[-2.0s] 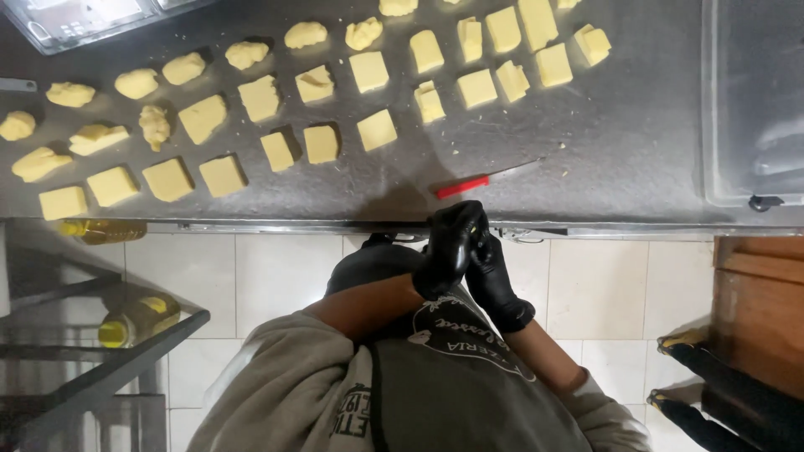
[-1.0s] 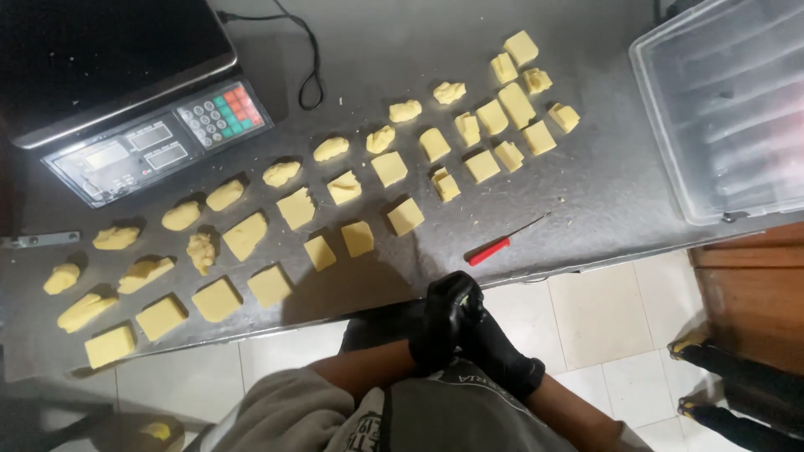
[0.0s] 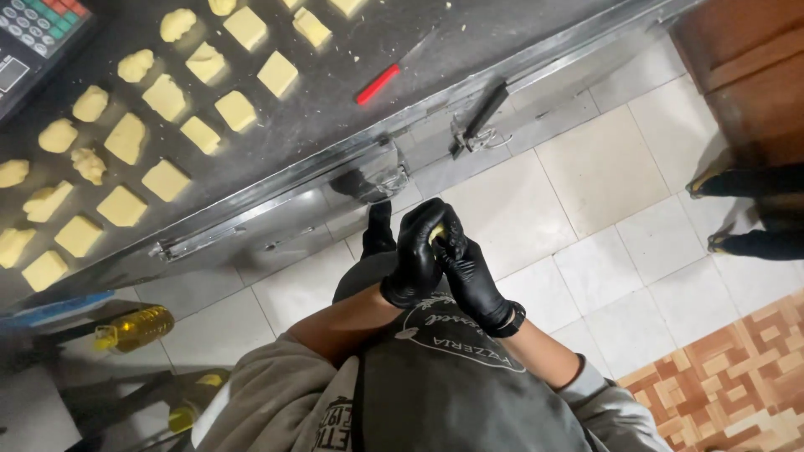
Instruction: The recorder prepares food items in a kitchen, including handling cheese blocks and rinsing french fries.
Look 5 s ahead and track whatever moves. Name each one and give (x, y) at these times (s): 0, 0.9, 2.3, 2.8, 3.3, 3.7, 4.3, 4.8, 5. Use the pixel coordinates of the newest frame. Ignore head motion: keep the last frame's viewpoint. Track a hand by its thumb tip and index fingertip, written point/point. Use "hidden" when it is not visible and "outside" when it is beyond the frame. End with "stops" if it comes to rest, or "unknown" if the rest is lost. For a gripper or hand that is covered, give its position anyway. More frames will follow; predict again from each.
kneaded lump of yellow cheese: (437, 234) (432, 250) (443, 243) (447, 247) (455, 247) (455, 276) (526, 295) (584, 311) (572, 288)
left hand: (433, 205)/(447, 233) (437, 211)/(444, 242) (433, 231)/(446, 231) (445, 226)/(465, 247) (456, 234)/(472, 251) (455, 237)/(476, 258) (527, 230)/(529, 259) (621, 289)/(612, 318) (612, 268)/(604, 293)
right hand: (439, 249)/(432, 243) (442, 272)/(437, 249) (442, 260)/(445, 223) (450, 262)/(445, 229) (460, 258)/(451, 233) (455, 258)/(450, 233) (502, 267)/(504, 247) (584, 306)/(583, 287) (572, 287)/(571, 265)

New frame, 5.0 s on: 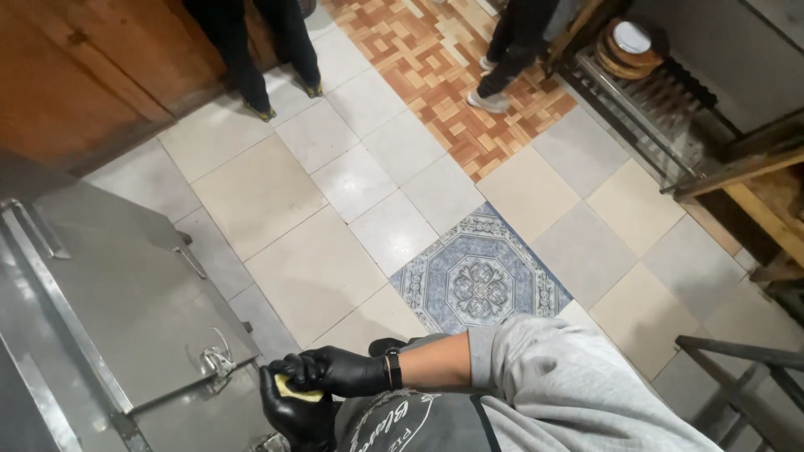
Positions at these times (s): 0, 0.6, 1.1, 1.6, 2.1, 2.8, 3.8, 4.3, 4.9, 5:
kneaded lump of yellow cheese: (297, 389) (271, 365) (265, 350) (253, 387) (249, 382) (265, 420) outside outside outside outside
left hand: (264, 367)/(289, 371) (244, 337)/(263, 347) (236, 330)/(263, 329) (214, 359)/(238, 383) (225, 377)/(230, 355) (219, 405)/(243, 427) (246, 449)/(245, 430) outside outside outside
right hand: (298, 384)/(283, 373) (284, 361)/(275, 361) (275, 366)/(275, 363) (315, 350)/(312, 343) (321, 358)/(319, 349) (323, 365)/(320, 356) (327, 380)/(319, 378) (327, 381)/(321, 376) (333, 377)/(325, 375) (334, 377)/(326, 374)

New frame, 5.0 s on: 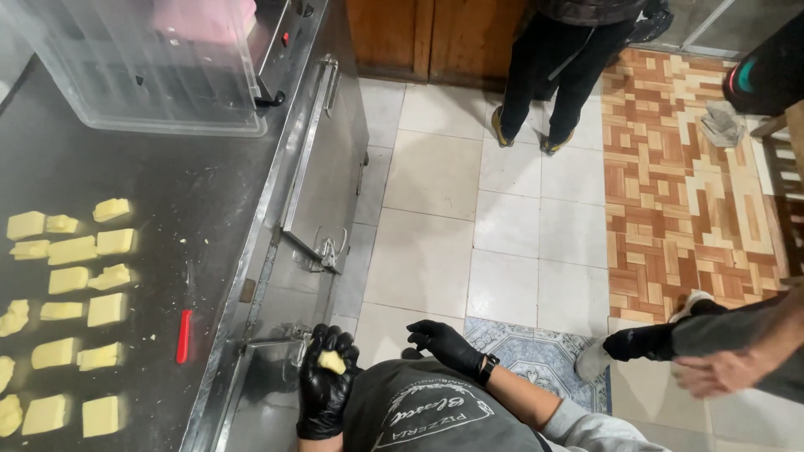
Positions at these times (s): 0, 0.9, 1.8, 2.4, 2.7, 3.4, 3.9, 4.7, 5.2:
kneaded lump of yellow cheese: (332, 362) (340, 342) (351, 323) (357, 312) (343, 257) (383, 166) (399, 144) (405, 178) (390, 162)
left hand: (319, 339)/(322, 334) (321, 338)/(327, 331) (310, 346)/(322, 374) (346, 316)/(341, 301) (335, 245)/(338, 239) (365, 173)/(380, 166) (389, 149)/(382, 143) (378, 192)/(396, 181) (370, 175)/(375, 162)
right hand: (414, 337)/(407, 331) (415, 343)/(406, 335) (413, 337)/(400, 330) (362, 298)/(356, 300) (380, 252)/(369, 254) (406, 142)/(402, 158) (407, 130)/(404, 147) (404, 139)/(400, 156) (397, 147)/(375, 158)

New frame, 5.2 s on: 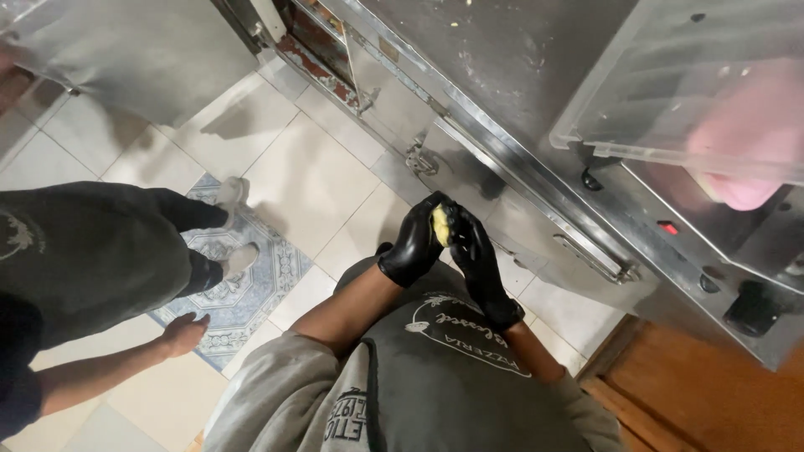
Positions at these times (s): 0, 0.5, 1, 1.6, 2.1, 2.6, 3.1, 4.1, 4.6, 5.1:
kneaded lump of yellow cheese: (441, 225) (446, 213) (472, 235) (470, 231) (433, 225) (442, 216) (430, 200) (431, 230) (427, 207) hidden
large clear plastic lid: (697, 82) (697, 82) (697, 82) (697, 82) (698, 117) outside outside (737, 73) (793, 171) outside
left hand: (438, 195)/(448, 207) (441, 189)/(454, 206) (462, 219)/(488, 222) (462, 220)/(476, 226) (429, 198)/(447, 207) (456, 197)/(467, 202) (443, 187)/(461, 191) (449, 209)/(440, 221) (437, 182)/(428, 196) (493, 243)/(476, 252)
right hand: (452, 241)/(456, 214) (461, 220)/(460, 205) (471, 239)/(466, 213) (452, 242)/(450, 227) (642, 161)/(672, 163) (617, 219)/(661, 226) (499, 218)/(523, 201) (654, 144)/(685, 157) (661, 247)/(660, 245) outside

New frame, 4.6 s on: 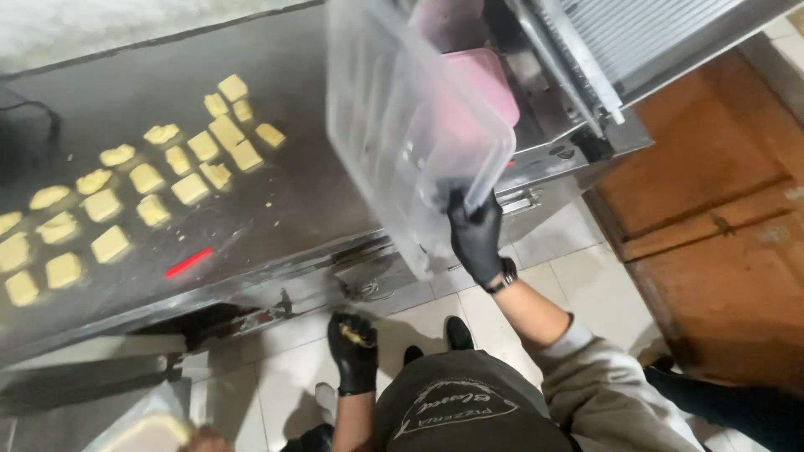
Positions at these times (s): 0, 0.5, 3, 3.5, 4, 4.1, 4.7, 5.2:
kneaded lump of yellow cheese: (353, 335) hidden (583, 135) (622, 144) (671, 154) (671, 161) (711, 305) (671, 427)
large clear plastic lid: (412, 132) (625, 297) outside outside outside outside hidden hidden
left hand: (336, 315)/(343, 329) (413, 290)/(414, 309) (589, 139)/(585, 145) unknown
right hand: (454, 194)/(453, 192) (781, 429)/(779, 412) outside outside (747, 187)/(732, 189) (737, 198)/(721, 197) (681, 315)/(669, 316) (624, 403)/(613, 397)

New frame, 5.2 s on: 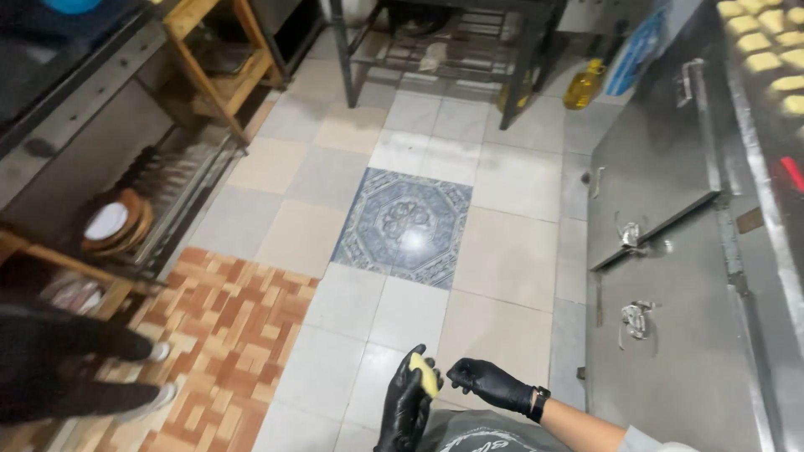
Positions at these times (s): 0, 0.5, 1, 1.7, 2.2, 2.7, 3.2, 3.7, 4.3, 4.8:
kneaded lump of yellow cheese: (425, 374) (515, 207) (635, 143) (801, 54) outside outside outside outside outside outside
left hand: (416, 367)/(421, 352) (519, 197)/(519, 195) (620, 93)/(609, 107) outside outside outside outside outside outside outside
right hand: (452, 373)/(452, 379) (551, 247)/(544, 251) (627, 179)/(634, 178) (732, 90)/(742, 92) (733, 110)/(749, 109) (778, 108)/(783, 109) (795, 116)/(791, 120) outside/(796, 122) (786, 120)/(790, 121) (786, 117)/(778, 122)

